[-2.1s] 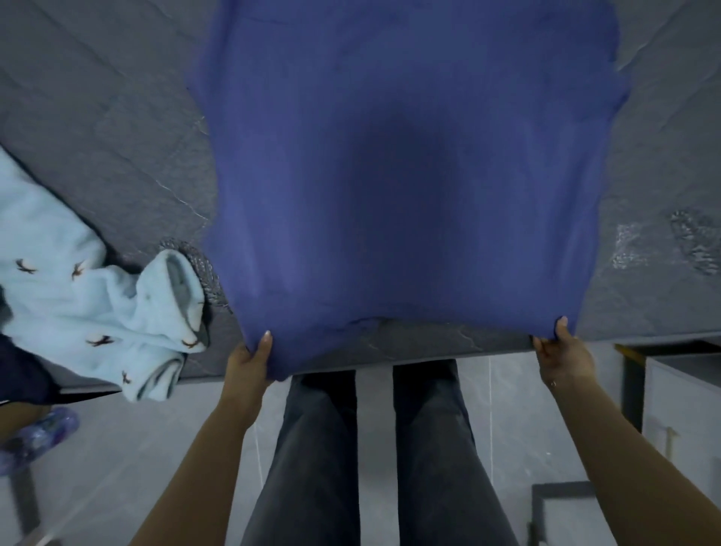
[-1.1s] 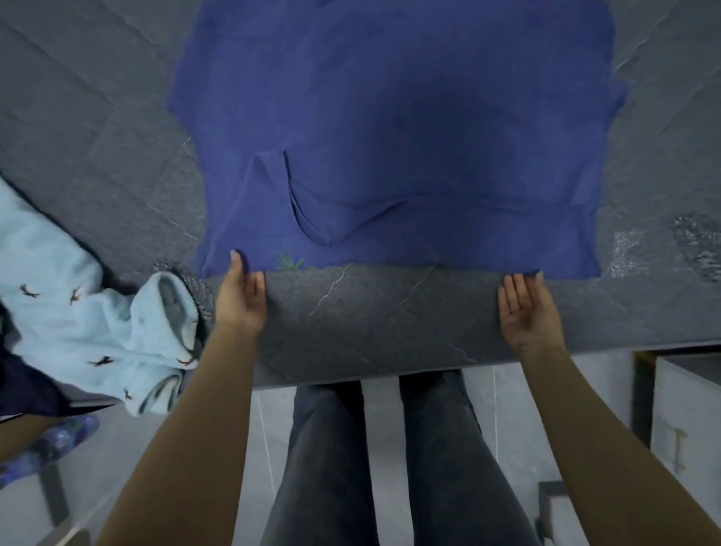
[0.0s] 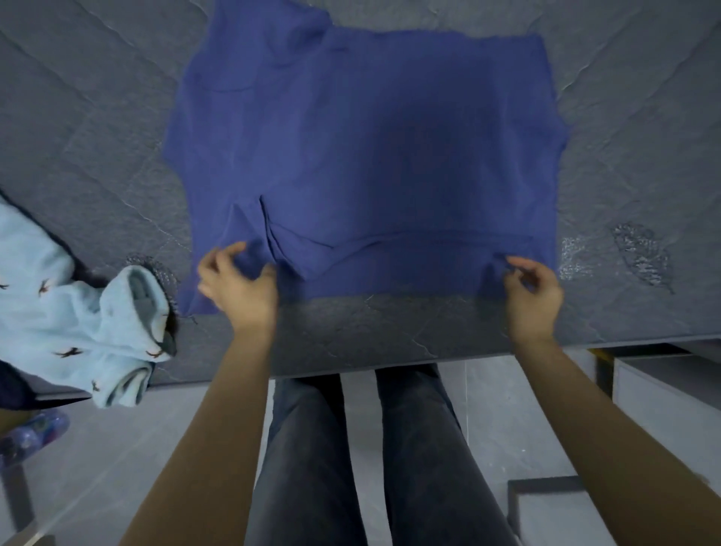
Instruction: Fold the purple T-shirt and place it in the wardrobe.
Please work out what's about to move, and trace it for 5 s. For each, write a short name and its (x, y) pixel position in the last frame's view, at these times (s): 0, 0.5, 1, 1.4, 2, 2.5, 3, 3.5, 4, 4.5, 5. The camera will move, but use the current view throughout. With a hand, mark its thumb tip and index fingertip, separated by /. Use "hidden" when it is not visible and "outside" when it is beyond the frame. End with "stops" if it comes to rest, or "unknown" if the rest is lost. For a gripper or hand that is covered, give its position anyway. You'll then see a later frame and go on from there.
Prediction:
purple T-shirt: (366, 163) (366, 159) (366, 155) (363, 160) (355, 151) (340, 157) (353, 160) (380, 158) (384, 165) (377, 200) (386, 206)
left hand: (268, 268)/(244, 249) (373, 238)/(360, 235) (385, 233)/(386, 205) (412, 256)/(416, 223) (252, 210)/(237, 195) (223, 277)/(224, 273) (227, 262)/(235, 249) (356, 71)/(361, 54) (358, 54)/(352, 44) (349, 186)/(354, 184) (389, 173)/(389, 135)
right hand: (506, 274)/(508, 262) (523, 220)/(529, 219) (501, 190)/(499, 165) (500, 243)/(511, 212) (312, 243)/(330, 271) (319, 257)/(318, 269) (354, 246)/(359, 243) (491, 79)/(476, 73) (492, 66)/(512, 54) (540, 211)/(532, 196) (447, 167)/(452, 128)

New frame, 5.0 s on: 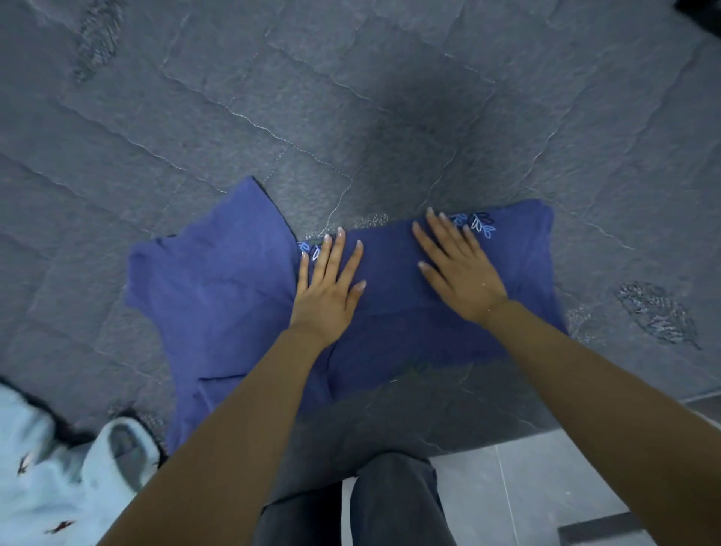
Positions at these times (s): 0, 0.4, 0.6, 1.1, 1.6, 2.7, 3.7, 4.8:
purple T-shirt: (366, 310) (355, 309) (329, 315) (308, 343) (315, 331) (360, 325) (320, 355) (263, 334)
left hand: (362, 278)/(356, 240) (329, 250)/(335, 230) (251, 211)/(230, 190) (163, 320)/(159, 333) (156, 302)/(145, 292) (380, 262)/(384, 239) (372, 265)/(382, 251) (167, 303)/(166, 287)
right hand: (422, 262)/(420, 222) (461, 241)/(480, 202) (335, 275)/(342, 276) (282, 315)/(289, 309) (275, 276)/(279, 255) (483, 345)/(492, 340) (417, 402)/(423, 406) (228, 425)/(214, 395)

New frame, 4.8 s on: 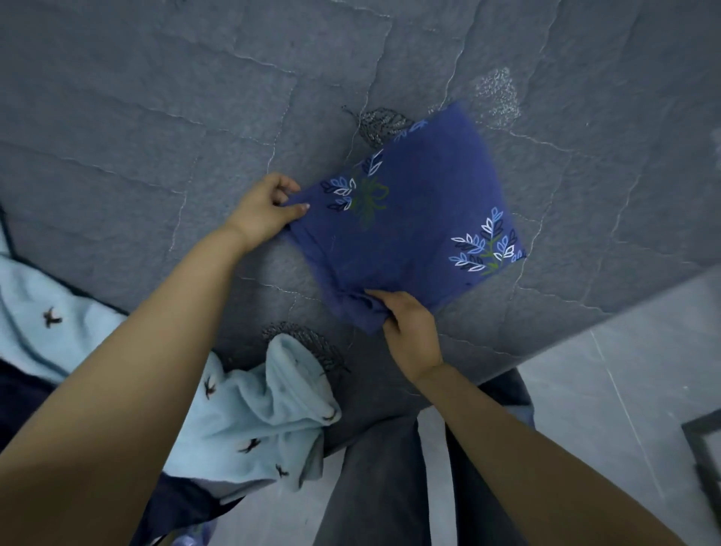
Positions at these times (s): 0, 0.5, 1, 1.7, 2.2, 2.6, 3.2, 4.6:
purple T-shirt: (406, 220) (482, 301) (427, 233) (423, 243) (428, 241) (423, 242) (428, 237) outside
left hand: (307, 206)/(301, 192) (295, 240)/(327, 252) (345, 279)/(335, 269) (344, 317)/(337, 329) (374, 333)/(378, 334) (333, 307)/(324, 302) (349, 153)/(349, 157) (564, 308)/(566, 259)
right hand: (393, 314)/(371, 288) (598, 268)/(577, 263) (503, 245)/(517, 241) (485, 336)/(484, 341) (485, 330)/(481, 334) (504, 317)/(505, 311) (510, 186)/(501, 197) outside

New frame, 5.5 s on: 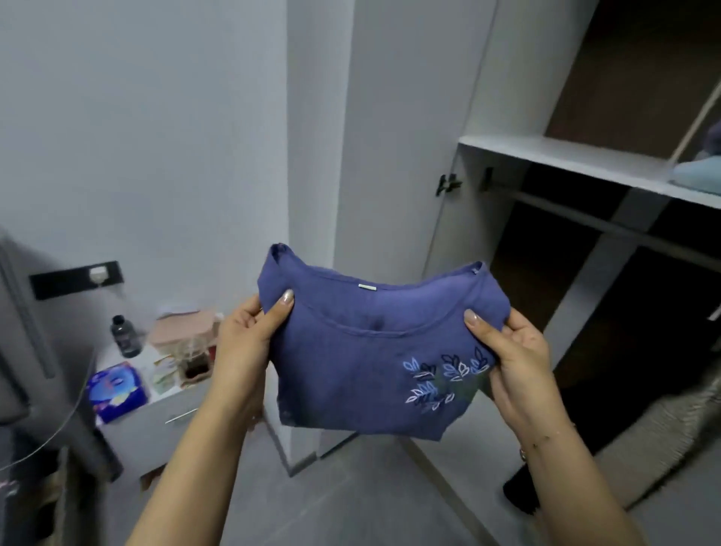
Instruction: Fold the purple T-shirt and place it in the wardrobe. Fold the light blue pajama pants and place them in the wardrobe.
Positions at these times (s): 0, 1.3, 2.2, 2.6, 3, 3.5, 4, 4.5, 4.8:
purple T-shirt: (377, 355) outside outside outside outside outside outside hidden hidden
left hand: (294, 299)/(301, 292) outside outside outside outside outside (673, 300)/outside unknown
right hand: (469, 320)/(471, 298) outside outside outside outside outside outside unknown

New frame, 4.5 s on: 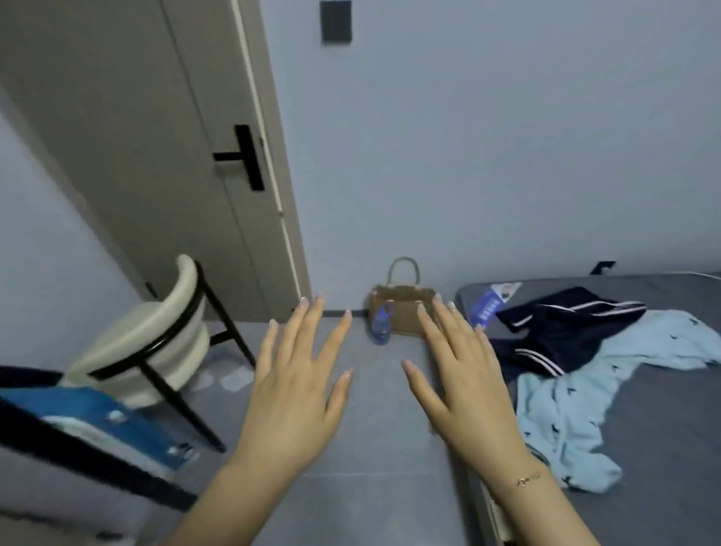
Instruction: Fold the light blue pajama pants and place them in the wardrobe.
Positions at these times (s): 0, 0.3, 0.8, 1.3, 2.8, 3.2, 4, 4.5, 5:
light blue pajama pants: (591, 388) (591, 388) (591, 388) (603, 384) (685, 451) (657, 439) (640, 477) (640, 493) (624, 507)
left hand: (348, 368)/(345, 313) (543, 360)/(541, 324) (595, 344)/(600, 329) (567, 412)/(585, 416) outside (662, 466)/(650, 443) (671, 471)/(675, 468) (678, 514)/(690, 518) outside
right hand: (406, 361)/(420, 305) (624, 378)/(632, 343) (642, 386)/(647, 377) (564, 447)/(585, 461) outside (683, 500)/(682, 509) (690, 531)/outside outside outside

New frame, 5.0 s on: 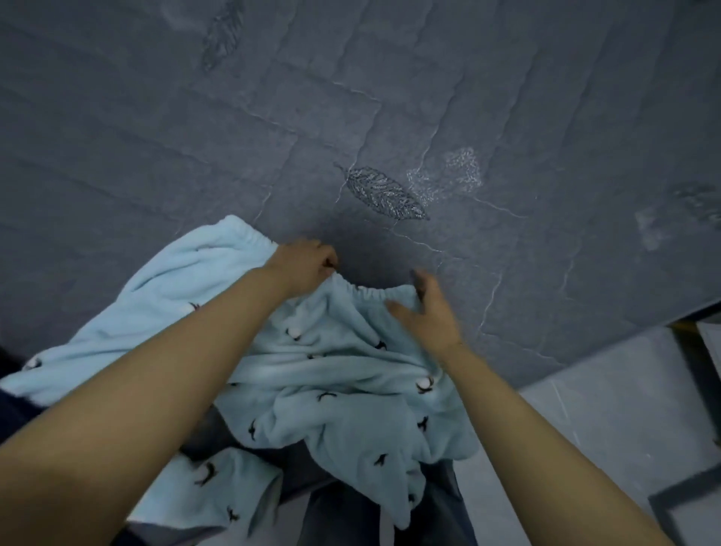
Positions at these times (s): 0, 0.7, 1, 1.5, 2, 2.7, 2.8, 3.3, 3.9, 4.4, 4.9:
light blue pajama pants: (299, 371) (464, 303) (685, 189) outside (692, 176) (646, 152) (643, 131) (625, 138) (621, 146) (594, 157) (562, 181)
left hand: (333, 264)/(335, 256) (464, 198)/(437, 197) (684, 61)/(659, 69) outside (635, 111)/(595, 105) (543, 73)/(539, 81) (541, 37)/(532, 43) (582, 106)/(570, 75) (562, 108)/(561, 96) (371, 292)/(348, 274) (333, 356)/(326, 358)
right hand: (388, 299)/(411, 272) (578, 226)/(576, 226) outside outside outside/(720, 117) (658, 34)/(648, 32) outside (625, 68)/(619, 39) (614, 104)/(607, 84) (453, 259)/(447, 241) (432, 290)/(438, 294)

